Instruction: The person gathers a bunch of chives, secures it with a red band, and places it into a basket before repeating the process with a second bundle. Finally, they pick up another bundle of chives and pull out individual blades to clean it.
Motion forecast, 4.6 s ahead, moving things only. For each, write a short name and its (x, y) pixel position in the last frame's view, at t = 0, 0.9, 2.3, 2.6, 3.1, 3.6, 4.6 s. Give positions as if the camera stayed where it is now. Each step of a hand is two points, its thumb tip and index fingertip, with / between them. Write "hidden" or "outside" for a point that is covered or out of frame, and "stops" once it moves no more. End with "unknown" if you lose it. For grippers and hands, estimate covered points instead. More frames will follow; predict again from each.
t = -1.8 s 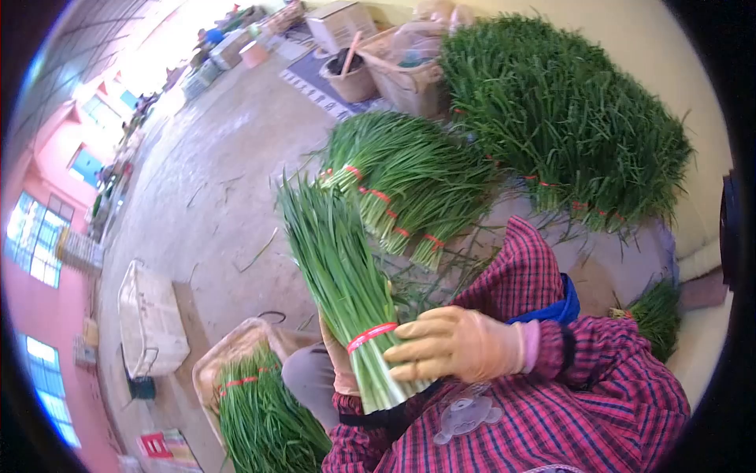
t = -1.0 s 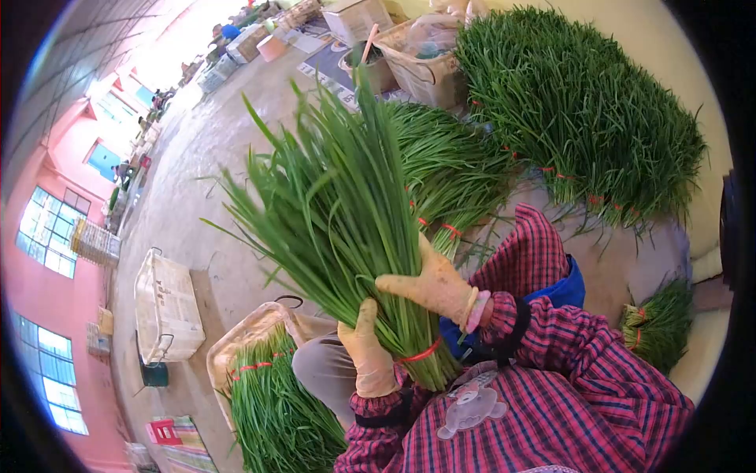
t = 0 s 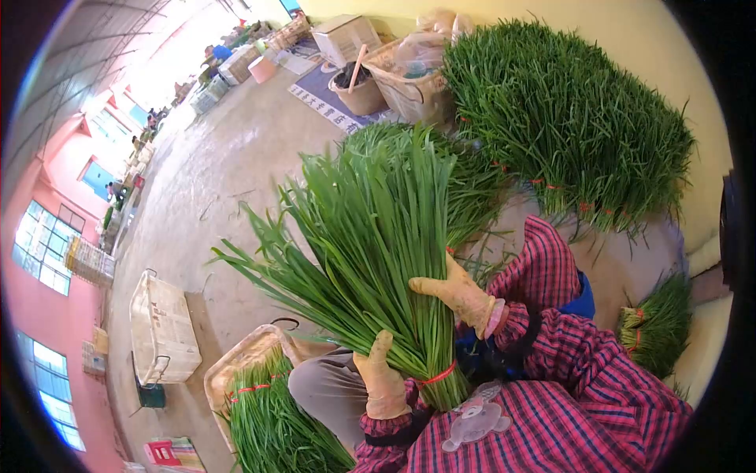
bundle of chives with red band: (390, 278) (375, 251) (371, 261) (376, 252) (379, 263) stops
left hand: (386, 333)/(372, 316) (389, 306)/(372, 294) (379, 298)/(370, 290) (375, 291)/(365, 282) (373, 300)/(361, 289) (386, 306)/(371, 291) (383, 297)/(375, 286)
right hand: (412, 281)/(416, 249) (405, 262)/(408, 235) (393, 271)/(391, 254) (400, 278)/(396, 261) (404, 253)/(409, 236) (386, 242)/(381, 233) (389, 282)/(389, 245)

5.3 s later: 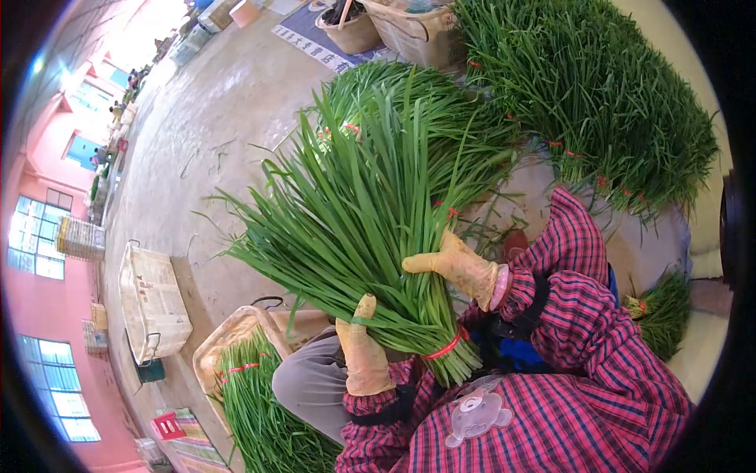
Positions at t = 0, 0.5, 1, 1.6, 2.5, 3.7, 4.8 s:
bundle of chives with red band: (372, 254) (383, 262) (371, 253) (381, 258) (407, 232) (311, 344) (343, 333)
left hand: (368, 299)/(356, 277) (372, 298)/(357, 280) (390, 309)/(374, 274) (372, 305)/(354, 281) (364, 330)/(301, 292) (204, 390)/(213, 309) (299, 395)/(246, 320)
right hand: (405, 267)/(398, 228) (405, 265)/(405, 230) (387, 284)/(410, 220) (406, 258)/(407, 221) (439, 196)/(423, 191) (481, 350)/(434, 372) (378, 372)/(354, 278)

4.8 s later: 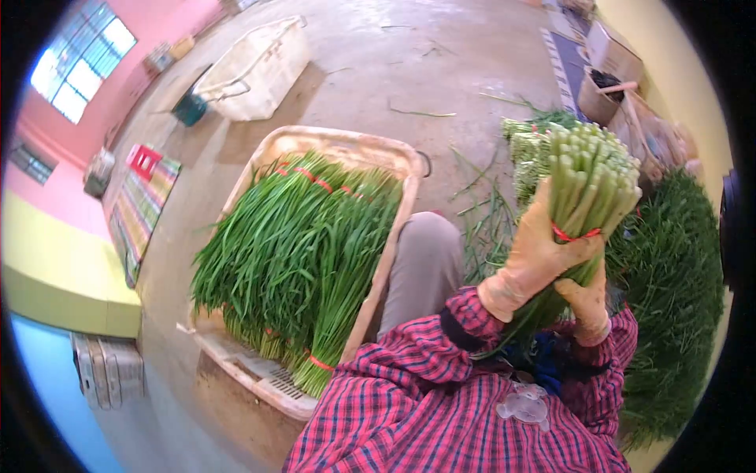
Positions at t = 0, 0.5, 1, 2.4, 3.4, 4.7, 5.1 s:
bundle of chives with red band: (567, 242) (545, 241) (419, 174) (336, 298) (339, 258) hidden hidden
bundle of chives with red band: (579, 264) (579, 264) (579, 264) (579, 264) (579, 264) hidden (624, 261)
left hand: (602, 241)/(577, 168) (565, 258)/(522, 153) (312, 250)/(276, 173) (312, 349)/(296, 339) (351, 275)/(335, 241) unknown
right hand: (552, 289)/(578, 225) (546, 298)/(583, 213) (489, 209)/(502, 101) (342, 303)/(303, 283) (455, 198)/(454, 181) unknown

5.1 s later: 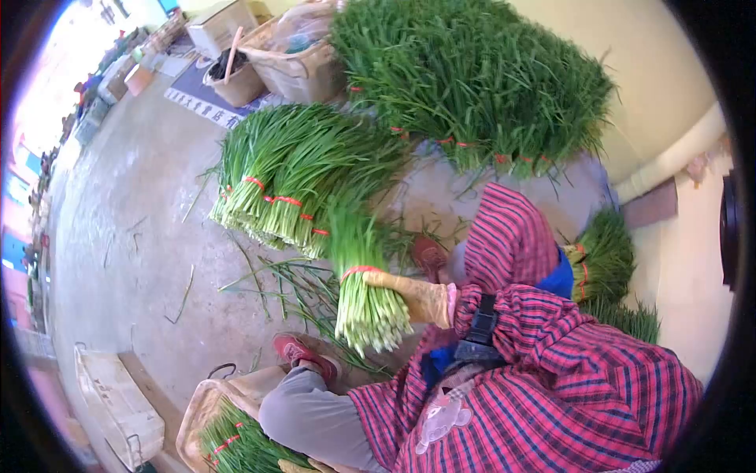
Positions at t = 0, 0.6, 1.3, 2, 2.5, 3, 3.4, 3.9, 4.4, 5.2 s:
bundle of chives with red band: (358, 260) (536, 214) (522, 228) (444, 250) (453, 243) (422, 261) (452, 260) (451, 266) (456, 263) (428, 264)
right hand: (366, 276)/(348, 282) (425, 323)/(396, 295) (417, 292)/(395, 234) (394, 294)/(376, 275) (397, 297)/(378, 274) (404, 266)/(404, 234) (391, 320)/(377, 280) (393, 305)/(380, 280) (393, 316)/(379, 290) (423, 261)/(423, 222)

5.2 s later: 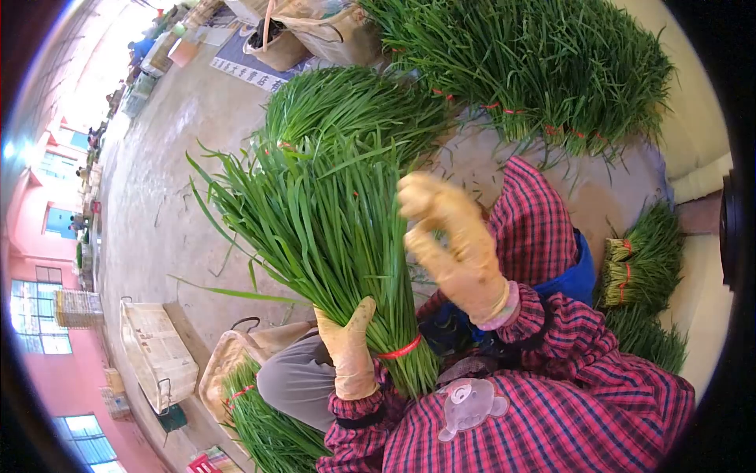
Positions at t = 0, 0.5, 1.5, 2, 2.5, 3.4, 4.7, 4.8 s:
bundle of chives with red band: (348, 254) (357, 257) (347, 264) (346, 261) (350, 266) (342, 260) (321, 281) (308, 288)
left hand: (369, 301)/(336, 277) (377, 300)/(348, 275) (374, 299)/(345, 275) (376, 300)/(345, 276) (373, 299)/(345, 275) (331, 316)/(315, 296) (295, 313)/(292, 298) (287, 308)/(286, 296)
right hand: (411, 240)/(414, 197) (381, 255)/(384, 230) (391, 269)/(379, 242) (393, 303)/(388, 286) (388, 307)/(389, 294) (383, 263)/(374, 252) (374, 272)/(369, 251) (369, 286)/(373, 240)

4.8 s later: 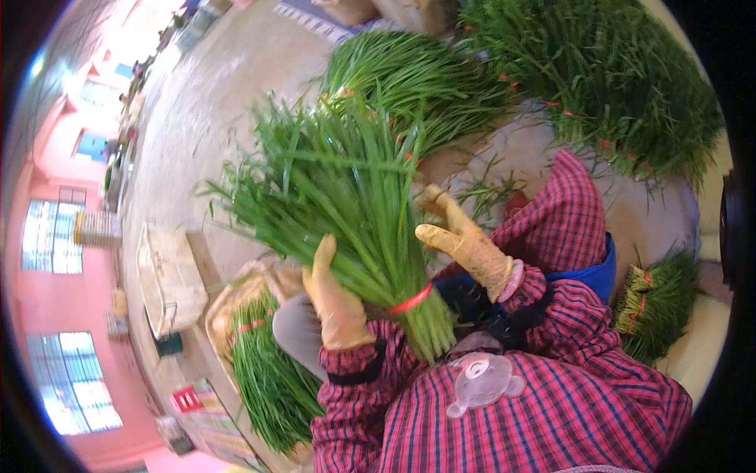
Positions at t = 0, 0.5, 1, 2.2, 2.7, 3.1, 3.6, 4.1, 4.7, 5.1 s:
bundle of chives with red band: (354, 225) (415, 203) (376, 202) (384, 223) (400, 214) (394, 206) (400, 196) (393, 193) (379, 212) (382, 202)
left hand: (330, 240)/(329, 230) (331, 248)/(342, 232) (345, 231)/(374, 211) (353, 235)/(362, 223) (374, 239)/(364, 224) (367, 250)/(360, 228) (378, 243)/(373, 222) (368, 249)/(377, 217) (357, 270)/(371, 236) (356, 266)/(372, 224)
right hand: (417, 234)/(427, 194) (447, 215)/(421, 209) (427, 222)/(412, 204) (469, 173)/(462, 174) (439, 198)/(438, 172) (442, 209)/(441, 179) (432, 215)/(432, 180) (431, 223)/(428, 176) (440, 136)/(438, 103) (447, 121)/(434, 91)

